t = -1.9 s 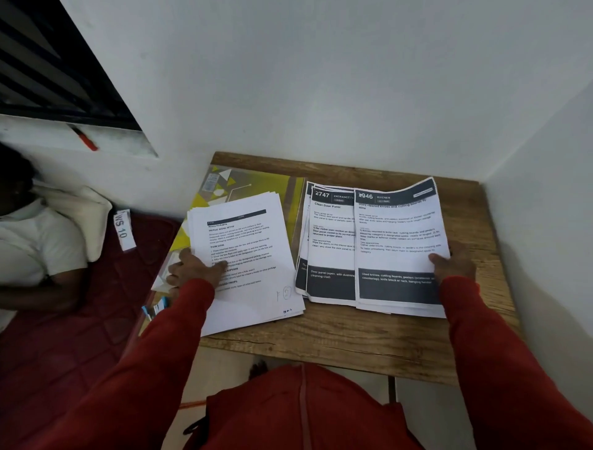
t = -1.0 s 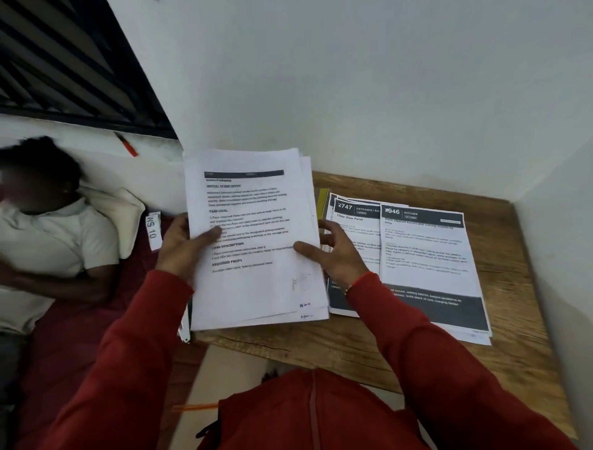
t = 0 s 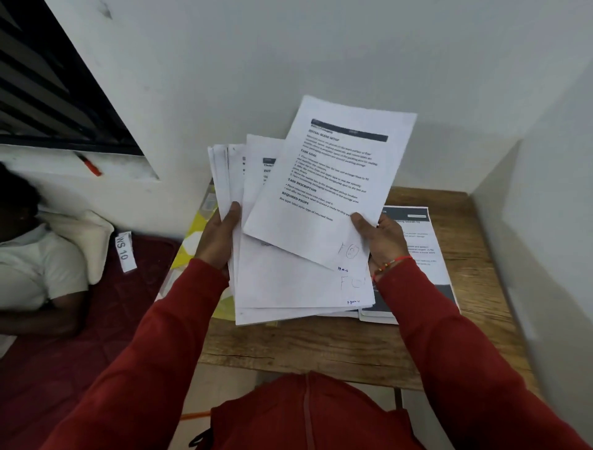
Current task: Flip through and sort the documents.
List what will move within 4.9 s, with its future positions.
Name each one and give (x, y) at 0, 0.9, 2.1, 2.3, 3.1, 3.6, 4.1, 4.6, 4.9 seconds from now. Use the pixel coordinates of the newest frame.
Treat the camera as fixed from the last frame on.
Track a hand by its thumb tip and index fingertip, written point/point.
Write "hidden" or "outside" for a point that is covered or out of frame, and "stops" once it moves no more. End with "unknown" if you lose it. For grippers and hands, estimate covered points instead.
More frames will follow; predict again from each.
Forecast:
stack of white text sheets: (292, 232) (314, 233) (335, 224) (334, 225) (326, 237) (292, 219) (329, 247) (322, 257) (329, 231)
left hand: (240, 203)/(247, 199) (272, 210)/(266, 203) (286, 205)/(288, 211) (286, 208)/(283, 202) (288, 206)/(296, 214) (277, 187)/(285, 166) (292, 212)/(255, 173) (288, 243)/(284, 230) (292, 222)/(289, 213)
right hand: (350, 220)/(350, 211) (368, 237)/(368, 223) (379, 231)/(379, 218) (389, 227)/(393, 215) (354, 246)/(359, 230) (409, 247)/(419, 237) (366, 252)/(362, 238) (371, 235)/(360, 227) (370, 227)/(379, 219)

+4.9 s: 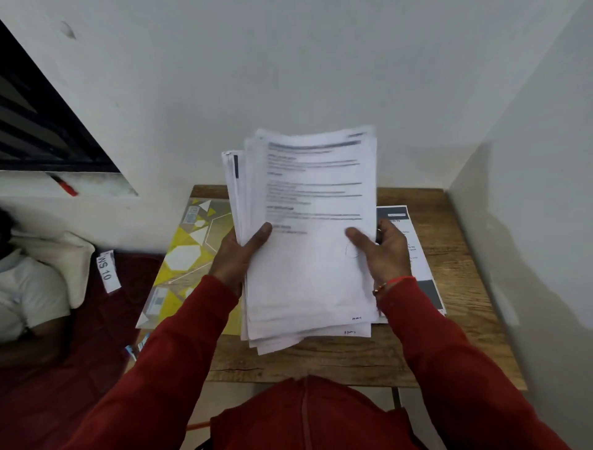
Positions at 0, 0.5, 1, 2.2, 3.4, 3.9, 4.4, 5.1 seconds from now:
stack of white text sheets: (308, 237) (316, 231) (314, 234) (310, 232) (308, 226) (272, 264) (220, 294) (224, 293)
dark-banded sheet 3414: hidden hidden hidden (269, 199) (287, 213) (270, 260) (263, 255) (360, 255)
white washing machine task sheet: hidden hidden hidden hidden hidden hidden (201, 287) (227, 291)
left hand: (270, 230)/(268, 221) (265, 223)/(268, 212) (262, 218)/(259, 206) (265, 214)/(264, 203) (243, 199)/(239, 184) (234, 242)/(221, 225) (197, 260)/(194, 253) (290, 234)/(300, 248)
right hand: (347, 230)/(356, 221) (375, 227)/(372, 209) (365, 238)/(366, 223) (373, 232)/(368, 223) (359, 216)/(369, 193) (310, 242)/(323, 228) (301, 239)/(298, 247) (393, 246)/(387, 245)

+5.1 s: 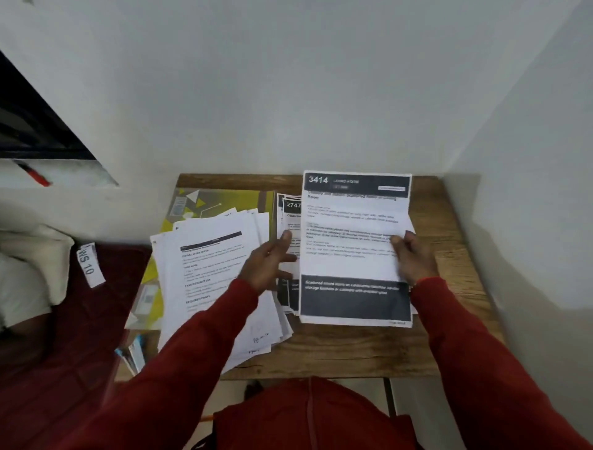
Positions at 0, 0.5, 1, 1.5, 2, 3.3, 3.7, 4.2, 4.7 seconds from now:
stack of dark-banded sheets: (295, 258) (295, 258) (367, 254) (361, 265) stops
dark-banded sheet 2946: (426, 276) (426, 276) (452, 257) (477, 245) (422, 214) (432, 254) (433, 260) (370, 230) (324, 204)
dark-banded sheet 3414: (357, 247) (417, 252) (384, 260) (458, 196) (463, 203) (436, 230) (433, 239) (433, 230) (395, 219)
left hand: (287, 229)/(297, 242) (318, 264)/(303, 249) (348, 267)/(317, 249) (321, 244)/(309, 237) (292, 232)/(283, 229) (314, 262)/(299, 253) (316, 265)/(297, 249) (256, 228)/(249, 214) (240, 224)/(235, 212)
right hand: (390, 238)/(385, 237) (455, 248)/(452, 242) (424, 246)/(415, 245) (489, 218)/(486, 209) (491, 227)/(489, 218) (462, 248)/(457, 242) (457, 255)/(451, 253) (460, 246)/(454, 243) (433, 222)/(432, 220)

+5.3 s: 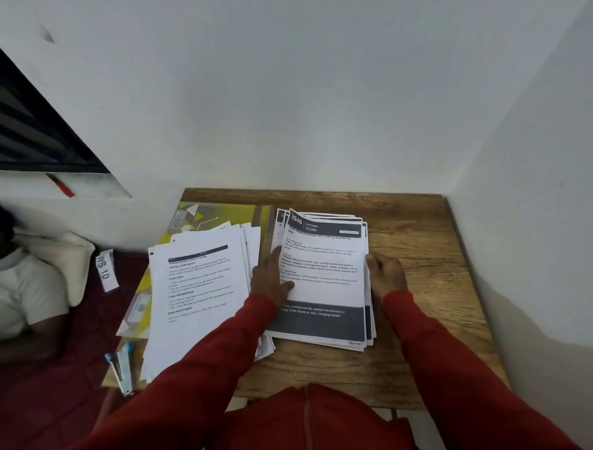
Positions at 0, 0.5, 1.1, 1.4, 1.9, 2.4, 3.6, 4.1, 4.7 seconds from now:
stack of white text sheets: (202, 297) (202, 297) (202, 297) (202, 297) (202, 297) (202, 297) (208, 308) (212, 307) (221, 312)
stack of dark-banded sheets: (321, 280) (318, 284) (352, 216) (351, 233) (384, 262) (430, 299) (418, 303) stops
dark-banded sheet 2946: (322, 280) (318, 284) (349, 221) (350, 235) (383, 261) (429, 299) (418, 303) stops
white washing machine task sheet: (200, 297) (200, 297) (200, 297) (200, 297) (200, 297) (200, 297) (205, 305) (209, 304) (220, 309)
left hand: (293, 283)/(278, 250) (297, 269)/(273, 256) (309, 237)/(296, 217) (314, 230)/(297, 213) (344, 251)/(336, 234) (385, 306)/(381, 272) (184, 289)/(162, 293) (190, 289)/(168, 282) (195, 299)/(187, 281)
right hand: (367, 257)/(363, 266) (344, 280)/(357, 270) (378, 239)/(394, 217) (384, 245)/(403, 220) (430, 271)/(437, 260) (467, 304)/(486, 289) (242, 301)/(250, 280) (241, 300)/(252, 276) (249, 302)/(261, 277)

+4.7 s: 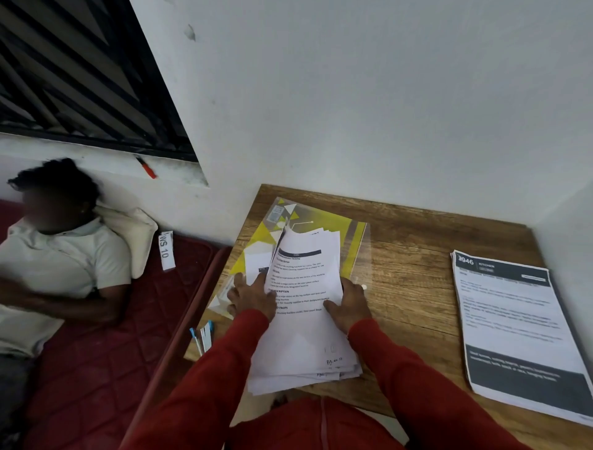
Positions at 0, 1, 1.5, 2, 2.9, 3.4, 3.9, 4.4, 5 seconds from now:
stack of white text sheets: (301, 308) (313, 254) (334, 239) (331, 232) (371, 241) (377, 240) (304, 245) (342, 253) (316, 247)
white washing machine task sheet: (303, 304) (313, 254) (333, 239) (330, 231) (392, 210) (509, 205) (423, 278) (424, 295) (424, 295)
white office desk task sheet: hidden hidden hidden hidden (334, 300) (372, 239) (302, 244) (339, 252) (397, 216)
left hand: (274, 291)/(266, 272) (273, 246)/(264, 215) (304, 234)/(280, 212) (301, 213)/(290, 197) (329, 212)/(337, 210) (340, 219)/(338, 217) (266, 226)/(271, 227) (301, 235)/(312, 228) (276, 232)/(280, 224)
right hand: (326, 303)/(336, 281) (351, 261)/(358, 240) (369, 237)/(381, 215) (371, 246)/(368, 235) (431, 230)/(444, 229) (526, 243)/(526, 235) (467, 290)/(469, 289) (405, 269)/(408, 264) (430, 244)/(428, 249)

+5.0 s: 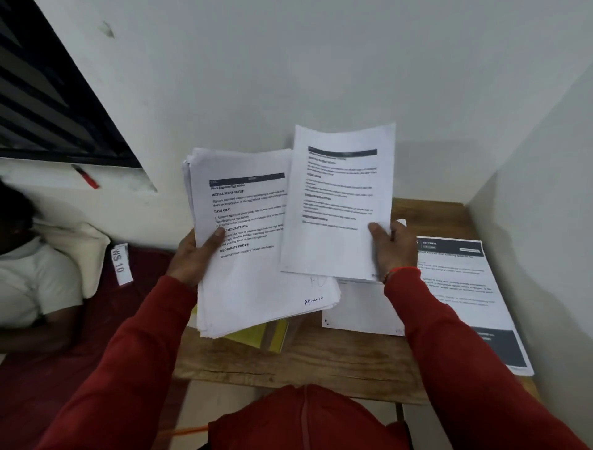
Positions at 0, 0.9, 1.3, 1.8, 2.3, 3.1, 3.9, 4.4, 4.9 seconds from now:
stack of white text sheets: (258, 241) (230, 248) (263, 246) (221, 250) (201, 259) (231, 263) (175, 258) (254, 253) (224, 260)
white office desk task sheet: (339, 204) (304, 260) (304, 260) (304, 260) (317, 213) (277, 232) (281, 263) (286, 246) (293, 224)
left hand: (218, 231)/(222, 223) (193, 239)/(197, 229) (219, 235)/(220, 226) (177, 245)/(177, 237) (158, 252)/(157, 246) (203, 247)/(205, 241) (127, 256)/(130, 244) (212, 244)/(214, 236) (174, 254)/(178, 245)
right hand: (371, 228)/(370, 233) (284, 240)/(294, 237) (315, 238)/(323, 234) (315, 258)/(334, 246) (353, 235)/(356, 229) (313, 253)/(316, 243) (300, 266)/(315, 242) (320, 233)/(313, 245) (281, 238)/(277, 247)

